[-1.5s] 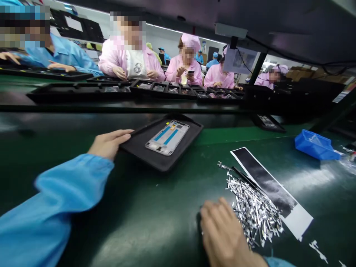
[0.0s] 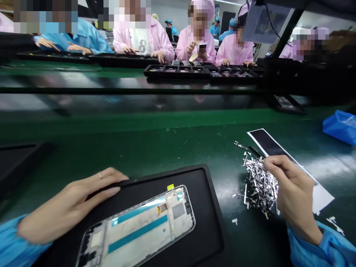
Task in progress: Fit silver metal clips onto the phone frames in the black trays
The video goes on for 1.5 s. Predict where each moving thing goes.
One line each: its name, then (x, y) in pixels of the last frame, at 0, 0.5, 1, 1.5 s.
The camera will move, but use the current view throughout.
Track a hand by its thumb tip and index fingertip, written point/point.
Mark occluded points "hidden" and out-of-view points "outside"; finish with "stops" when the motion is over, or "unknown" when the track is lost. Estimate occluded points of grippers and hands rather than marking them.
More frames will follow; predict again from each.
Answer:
black tray with phone frame: (139, 226) (203, 233) stops
small silver metal clip: (264, 161) (250, 171) (252, 174) (245, 175)
left hand: (122, 185)/(126, 183) (250, 180)/(250, 185) (258, 179)/(256, 183) (242, 178)/(245, 182)
right hand: (268, 164)/(265, 166) (257, 167)/(255, 171) (262, 169)/(256, 173) (257, 176)/(253, 181)

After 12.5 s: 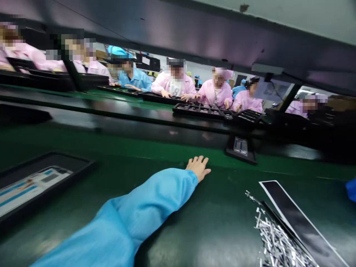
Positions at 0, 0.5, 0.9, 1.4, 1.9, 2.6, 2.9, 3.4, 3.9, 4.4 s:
black tray with phone frame: (241, 148) (241, 148) (241, 148) (211, 151) (162, 243) outside stops
left hand: (208, 169)/(207, 159) (229, 157)/(225, 152) (214, 154)/(209, 151) (193, 146)/(191, 146) (146, 183)/(155, 178) (187, 238)/(185, 238) outside (240, 266)/(242, 266) outside outside

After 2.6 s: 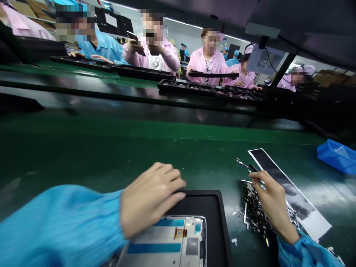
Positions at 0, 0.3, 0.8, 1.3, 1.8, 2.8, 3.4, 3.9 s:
small silver metal clip: hidden hidden hidden hidden hidden (259, 184) (252, 187) (245, 194)
left hand: (185, 193)/(183, 195) (236, 219)/(229, 210) (229, 209)/(231, 208) (235, 213)/(235, 212) (236, 213)/(234, 209) (255, 188)/(254, 199) (254, 187)/(250, 198) (244, 193)/(240, 203)
right hand: (255, 180)/(249, 179) (262, 179)/(261, 174) (262, 180)/(256, 179) (264, 181)/(261, 180) (261, 181)/(257, 180) (267, 182)/(267, 186) (256, 189)/(254, 195) (254, 199)/(251, 202)

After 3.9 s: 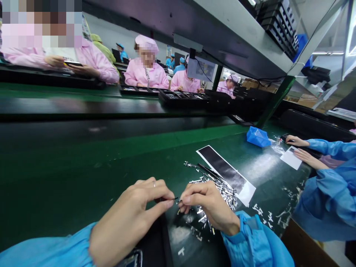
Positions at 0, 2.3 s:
left hand: (175, 199)/(175, 211) (101, 241)/(98, 257)
right hand: (183, 201)/(180, 206) (163, 233)/(151, 236)

